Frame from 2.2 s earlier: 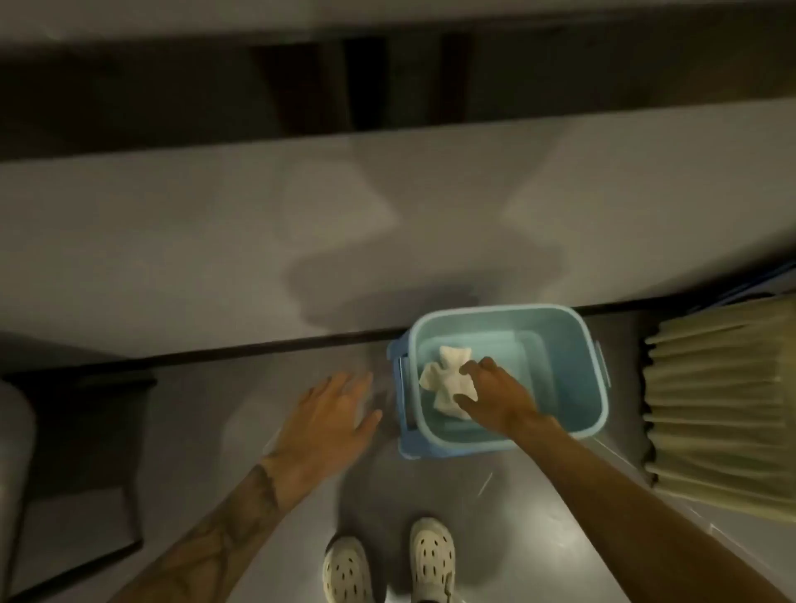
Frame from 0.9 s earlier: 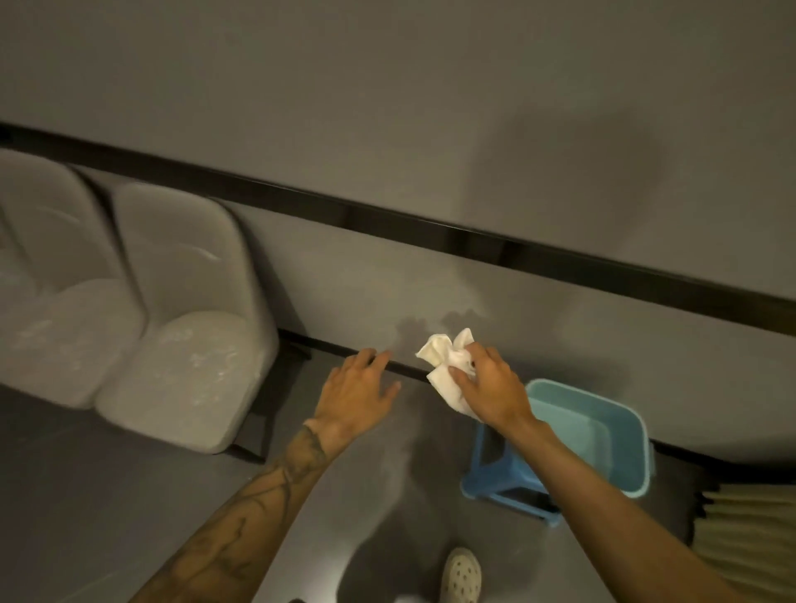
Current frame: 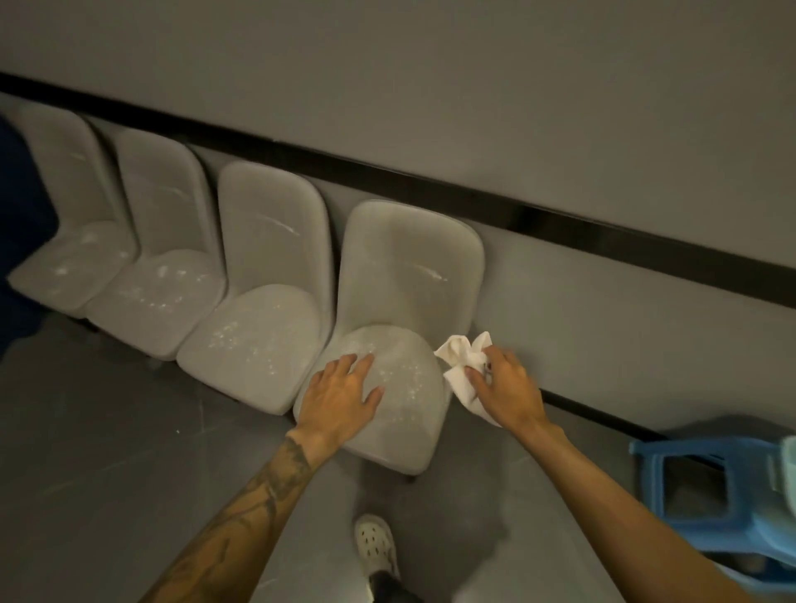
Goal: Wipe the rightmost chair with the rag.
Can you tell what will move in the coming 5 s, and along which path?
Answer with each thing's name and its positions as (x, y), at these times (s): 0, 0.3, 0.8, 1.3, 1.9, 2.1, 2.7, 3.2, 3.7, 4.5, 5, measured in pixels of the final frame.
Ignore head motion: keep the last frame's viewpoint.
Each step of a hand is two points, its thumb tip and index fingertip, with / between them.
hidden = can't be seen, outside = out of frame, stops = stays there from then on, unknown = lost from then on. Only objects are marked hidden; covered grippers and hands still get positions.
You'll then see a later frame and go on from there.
white rag: (469, 369) (427, 343) (403, 355) (415, 372) (428, 378) (425, 372) (415, 365) (429, 368) (399, 359) (384, 352) (402, 348)
left hand: (380, 385)/(367, 351) (340, 348)/(335, 322) (327, 338)/(335, 317) (339, 359)/(347, 343) (348, 353)/(352, 342) (348, 351)/(353, 339) (347, 349)/(351, 339) (345, 349)/(349, 339) (336, 355)/(341, 342) stops
right hand: (468, 367)/(480, 359) (425, 341)/(440, 336) (401, 353)/(421, 353) (411, 372)/(427, 373) (422, 376)/(434, 374) (422, 368)/(430, 368) (411, 362)/(418, 366) (427, 363)/(434, 368) (395, 356)/(404, 359) (380, 351)/(388, 351) (400, 344)/(409, 347)

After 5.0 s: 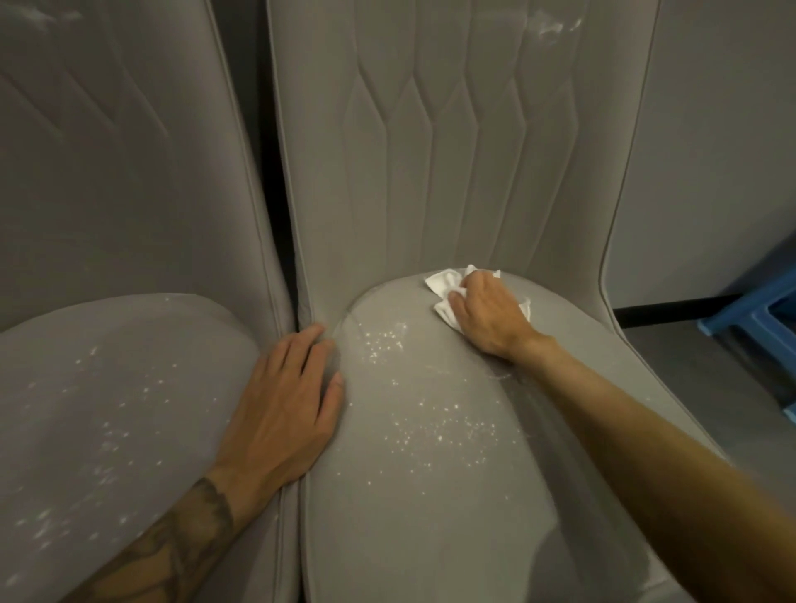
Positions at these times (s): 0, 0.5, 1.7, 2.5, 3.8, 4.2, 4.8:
white rag: (464, 297) (406, 312) (375, 373) (461, 348) (576, 356) (590, 370) (604, 382)
left hand: (334, 376)/(327, 351) (327, 376)/(324, 352) (317, 380)/(318, 354) (340, 394)/(331, 357) stops
right hand: (461, 288)/(474, 291) (392, 314)/(405, 312) (371, 375)/(379, 371) (457, 349)/(466, 341) (562, 352)/(572, 353) (575, 367)/(582, 369) (594, 377)/(598, 379)

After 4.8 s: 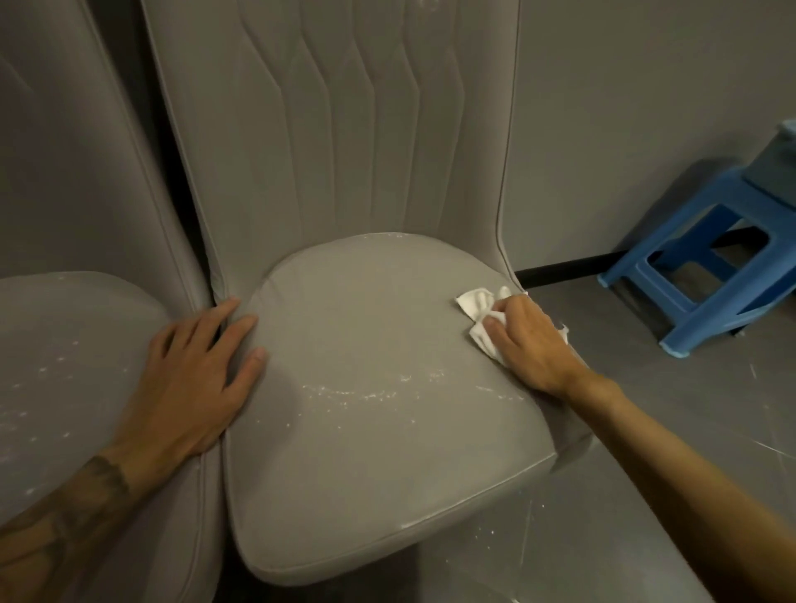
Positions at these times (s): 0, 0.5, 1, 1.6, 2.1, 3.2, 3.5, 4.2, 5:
white rag: (498, 321) (469, 357) (427, 370) (374, 321) (310, 359) (259, 375) (271, 372) (290, 400) (395, 366)
left hand: (257, 353)/(248, 326) (256, 354)/(247, 325) (255, 353)/(247, 326) (254, 351)/(248, 325) (242, 352)/(244, 327) (200, 384)/(208, 366) (201, 382)/(208, 368) (231, 380)/(214, 365) (247, 381)/(221, 365)
right hand: (489, 316)/(494, 319) (459, 354)/(464, 361) (419, 368)/(425, 368) (361, 318)/(377, 318) (305, 360)/(314, 352) (244, 383)/(256, 375) (257, 373)/(271, 365) (276, 400)/(289, 387) (381, 363)/(396, 356)

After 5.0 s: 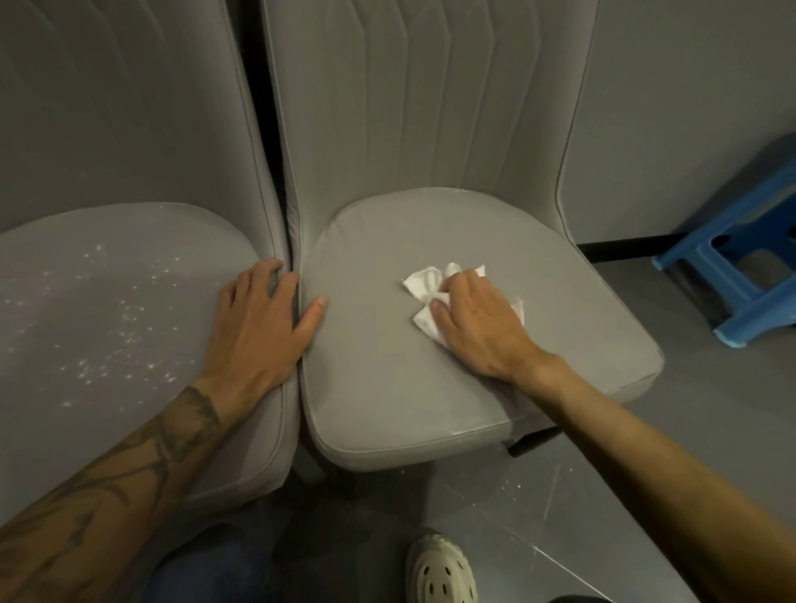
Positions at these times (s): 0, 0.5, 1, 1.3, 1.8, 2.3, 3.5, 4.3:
white rag: (448, 302) (439, 344) (522, 323) (492, 345) (465, 352) (354, 396) (496, 386) (443, 319)
right hand: (436, 297)/(449, 295) (432, 346)/(436, 339) (514, 315)/(519, 318) (482, 342)/(486, 344) (457, 350)/(461, 348) (347, 401)/(355, 391) (485, 391)/(492, 388) (436, 320)/(443, 312)

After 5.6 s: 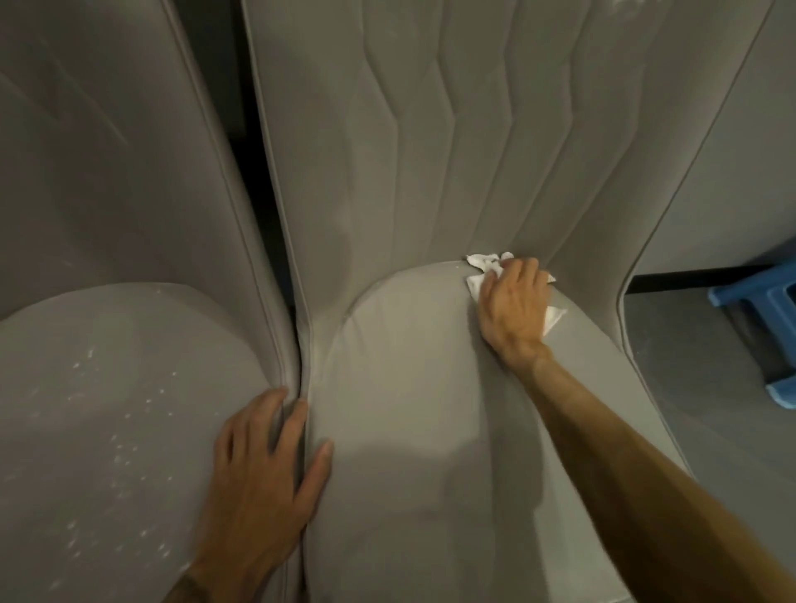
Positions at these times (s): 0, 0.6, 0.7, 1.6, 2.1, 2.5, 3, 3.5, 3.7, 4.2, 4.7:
white rag: (502, 285) (489, 283) (487, 288) (478, 281) (430, 281) (438, 282) (372, 318) (425, 301) (398, 307) (381, 311) (352, 359)
right hand: (495, 272)/(506, 271) (480, 275)/(491, 269) (478, 276)/(489, 271) (467, 271)/(476, 268) (430, 279)/(434, 269) (443, 275)/(452, 269) (362, 329)/(365, 316) (414, 307)/(431, 293) (393, 315)/(406, 302) (373, 305)/(378, 287) (338, 362)/(335, 344)

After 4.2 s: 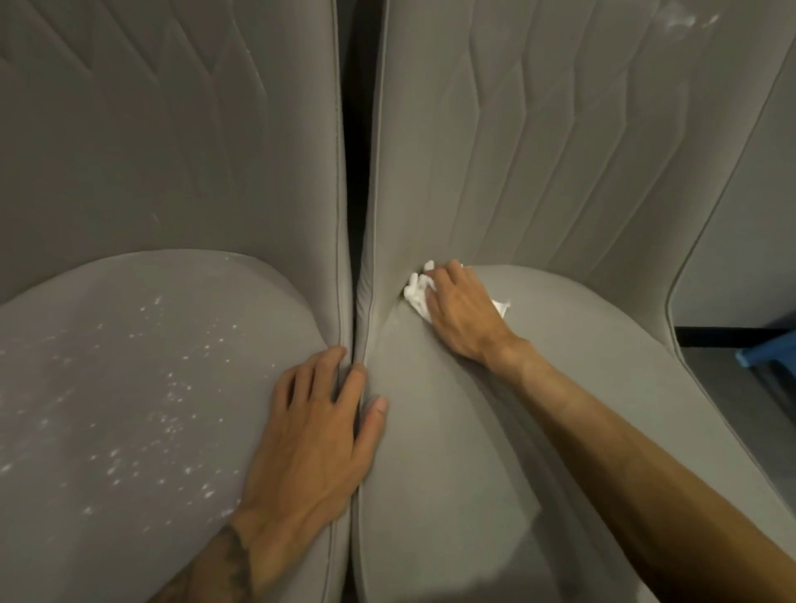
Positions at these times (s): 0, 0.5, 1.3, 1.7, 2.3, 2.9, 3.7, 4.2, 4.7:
white rag: (435, 295) (409, 331) (413, 332) (455, 289) (421, 309) (421, 324) (643, 78) outside outside
left hand: (371, 401)/(351, 376) (370, 403)/(354, 376) (371, 400)/(354, 376) (387, 351)/(373, 326) (376, 339)/(376, 317) (378, 326)/(378, 305) (421, 63)/outside stops
right hand: (430, 285)/(433, 274) (397, 329)/(393, 317) (402, 334)/(407, 334) (443, 288)/(457, 281) (401, 296)/(405, 290) (418, 318)/(413, 317) (619, 82)/(637, 50) outside outside

